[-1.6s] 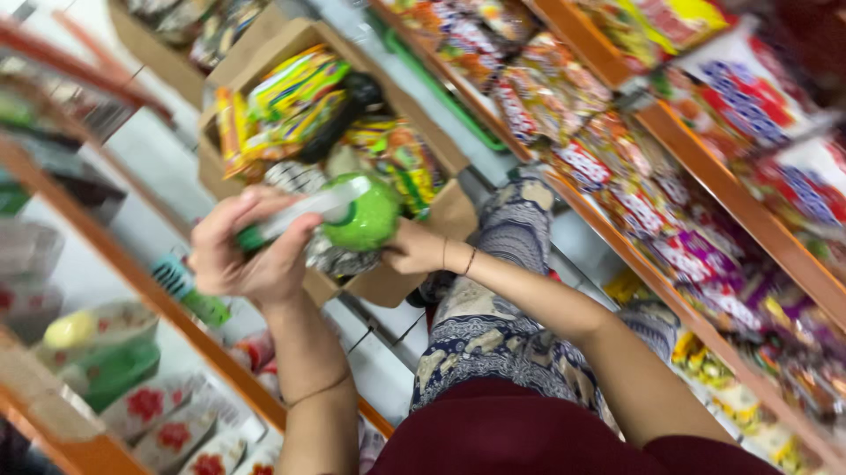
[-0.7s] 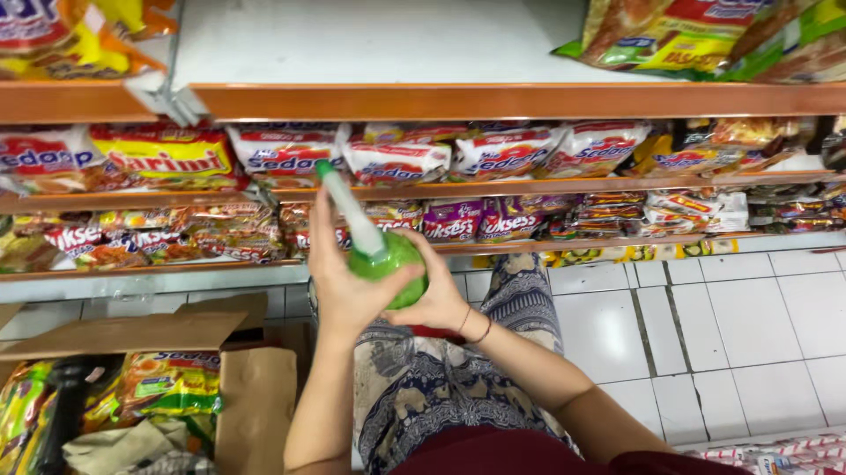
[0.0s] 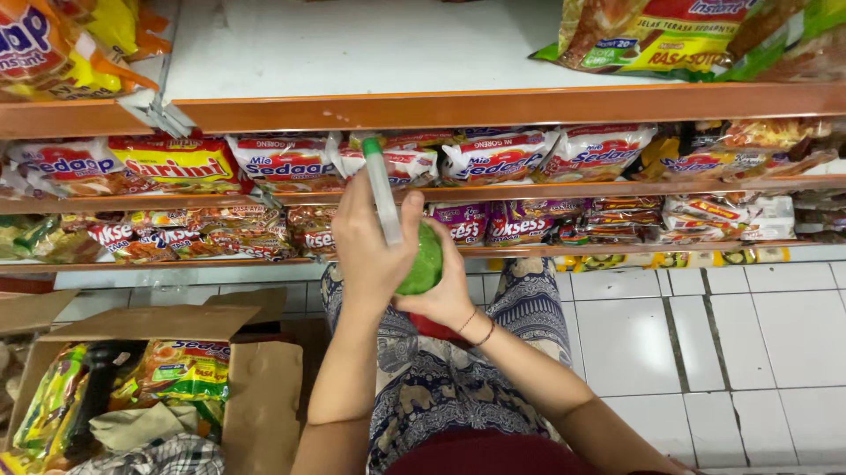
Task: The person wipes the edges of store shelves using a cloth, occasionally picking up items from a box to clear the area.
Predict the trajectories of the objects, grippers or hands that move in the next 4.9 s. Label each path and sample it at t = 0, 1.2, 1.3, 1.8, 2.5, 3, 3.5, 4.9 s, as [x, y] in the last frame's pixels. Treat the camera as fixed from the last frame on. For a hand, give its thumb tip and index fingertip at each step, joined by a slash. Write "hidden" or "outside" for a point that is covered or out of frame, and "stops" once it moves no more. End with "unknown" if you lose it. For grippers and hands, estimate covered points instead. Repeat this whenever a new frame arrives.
green spray bottle: [410, 244] [615, 280] [630, 286] [720, 313] [779, 328] [691, 327] [637, 310] [320, 312]
left hand: [414, 193]/[387, 170] [724, 261]/[695, 223] [749, 263]/[719, 234] outside outside [797, 310]/[773, 283] [717, 283]/[695, 263] [290, 297]/[259, 283]
right hand: [389, 295]/[421, 219] [569, 302]/[635, 266] [589, 308]/[654, 274] [680, 324]/[751, 301] [736, 316]/[807, 317] [657, 331]/[711, 324] [605, 323]/[654, 300] [317, 352]/[323, 291]

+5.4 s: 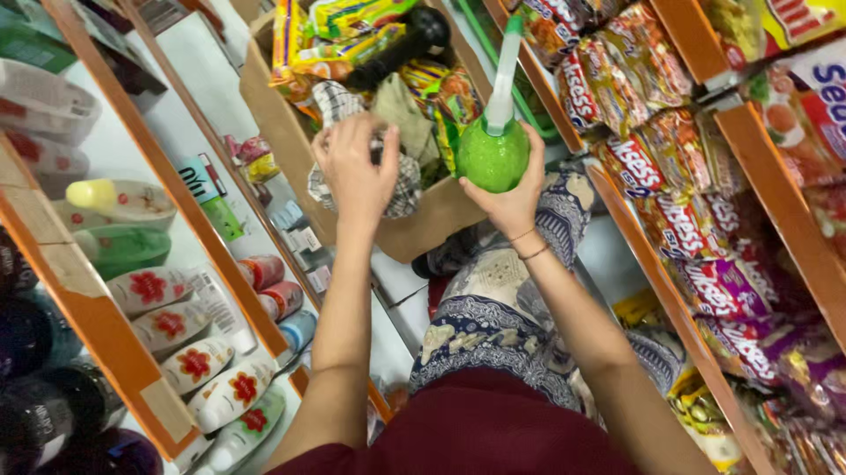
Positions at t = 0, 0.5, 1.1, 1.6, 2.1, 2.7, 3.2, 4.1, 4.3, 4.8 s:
green spray bottle: [494, 142] [461, 134] [368, 132] [364, 145] stops
beige cleaning cloth: [403, 119] [378, 110] [273, 128] [271, 143] [352, 134] [572, 201] [763, 309] outside outside outside
left hand: [398, 132]/[381, 122] [368, 123]/[353, 102] [254, 134]/[268, 99] [270, 163]/[287, 133] [309, 155]/[342, 125] [556, 175]/[566, 115] [779, 369]/[829, 257] outside outside outside
right hand: [465, 179]/[523, 126] [429, 175]/[470, 111] [346, 174]/[371, 100] [347, 186]/[347, 105] [413, 139]/[383, 117] [618, 178]/[592, 159] [764, 267]/[760, 257] outside outside outside

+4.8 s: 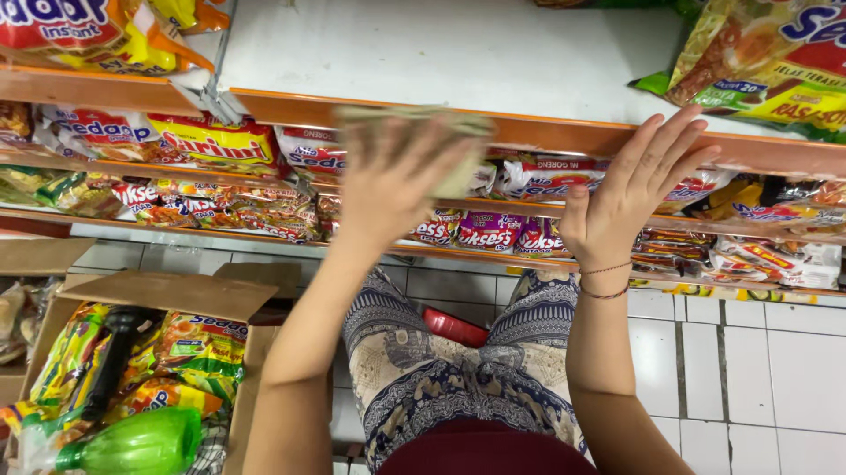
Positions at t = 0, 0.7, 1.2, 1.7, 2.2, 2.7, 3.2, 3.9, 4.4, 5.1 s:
beige cleaning cloth: [415, 148] [462, 106] [622, 145] [569, 121] [756, 154] [603, 139] [732, 188] [809, 216] outside outside
left hand: [425, 163]/[465, 137] [474, 142]/[513, 116] [616, 171]/[685, 163] [562, 143]/[641, 141] [715, 193]/[817, 184] [598, 175]/[670, 160] [704, 209]/[801, 195] [782, 262]/outside outside outside
right hand: [580, 178]/[658, 114] [646, 227]/[691, 151] [711, 267]/[738, 200] [780, 292]/[789, 237] [789, 276]/[800, 233] [780, 266]/[795, 233] [822, 292]/[835, 260] outside outside outside

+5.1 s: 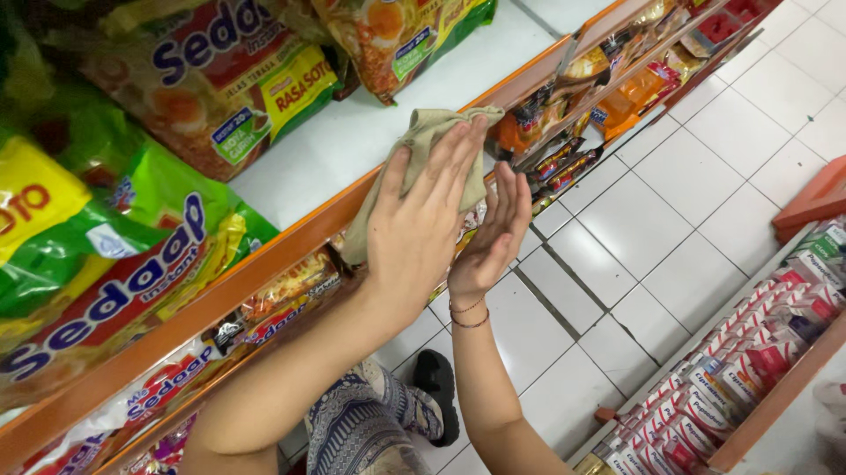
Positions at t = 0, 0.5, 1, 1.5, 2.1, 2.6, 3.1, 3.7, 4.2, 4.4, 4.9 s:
beige cleaning cloth: [426, 169] [486, 122] [490, 116] [358, 182] [215, 274] [3, 398] outside outside outside outside outside
left hand: [452, 207]/[475, 128] [488, 157]/[525, 89] [483, 162]/[512, 98] [378, 243]/[380, 167] [246, 327]/[237, 259] [63, 437]/[39, 379] outside [12, 464]/outside outside outside outside
right hand: [508, 231]/[523, 174] [535, 213]/[554, 157] [527, 228]/[551, 170] [461, 251]/[479, 174] [306, 333]/[308, 240] [125, 436]/[103, 344] [27, 472]/outside [89, 402]/[25, 406] [96, 406]/[36, 401] [77, 422]/[14, 410] outside

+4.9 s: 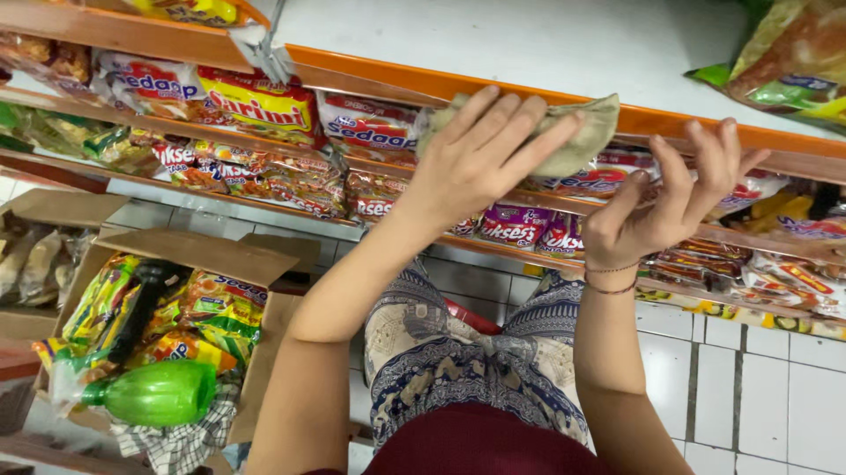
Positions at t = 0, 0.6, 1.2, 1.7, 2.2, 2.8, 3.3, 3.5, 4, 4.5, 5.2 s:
beige cleaning cloth: [529, 135] [355, 109] [455, 124] [410, 119] [564, 133] [548, 122] [699, 158] [497, 99] [326, 212] [414, 184] [404, 178]
left hand: [531, 144]/[571, 111] [297, 127]/[283, 69] [439, 158]/[478, 120] [416, 153]/[445, 113] [558, 174]/[594, 142] [545, 162]/[597, 121] [661, 196]/[713, 162] [483, 116]/[528, 84] [333, 224]/[322, 204] [453, 196]/[414, 174] [416, 184]/[373, 170]
right hand: [640, 177]/[645, 142] [550, 148]/[545, 107] [551, 164]/[559, 109] [567, 181]/[582, 120] [712, 242]/[764, 214] [698, 223]/[734, 191] [803, 273]/[845, 252] [800, 257]/[837, 231] [622, 249]/[633, 228] [535, 225]/[574, 192] [534, 224]/[579, 193]

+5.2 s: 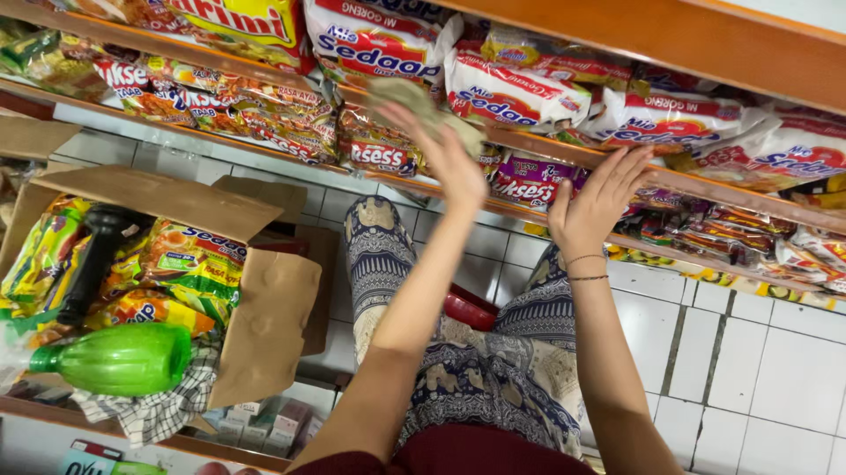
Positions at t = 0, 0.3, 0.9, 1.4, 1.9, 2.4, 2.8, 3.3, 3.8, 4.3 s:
beige cleaning cloth: [426, 116] [450, 131] [475, 158] [678, 180] [525, 157] [652, 159] [706, 164] [755, 198] [844, 233] outside
left hand: [440, 123]/[388, 106] [477, 145]/[422, 120] [496, 178]/[502, 137] [666, 210]/[724, 190] [521, 168]/[557, 144] [643, 182]/[693, 172] [694, 191]/[751, 177] [745, 226]/[806, 201] [826, 270]/outside [841, 272]/outside
right hand: [565, 180]/[624, 145] [563, 178]/[624, 142] [582, 203]/[625, 155] [668, 260]/[714, 236] [670, 252]/[706, 232] [684, 251]/[721, 233] [713, 251]/[752, 235] [782, 276]/[824, 264] [804, 272]/outside [825, 295]/outside

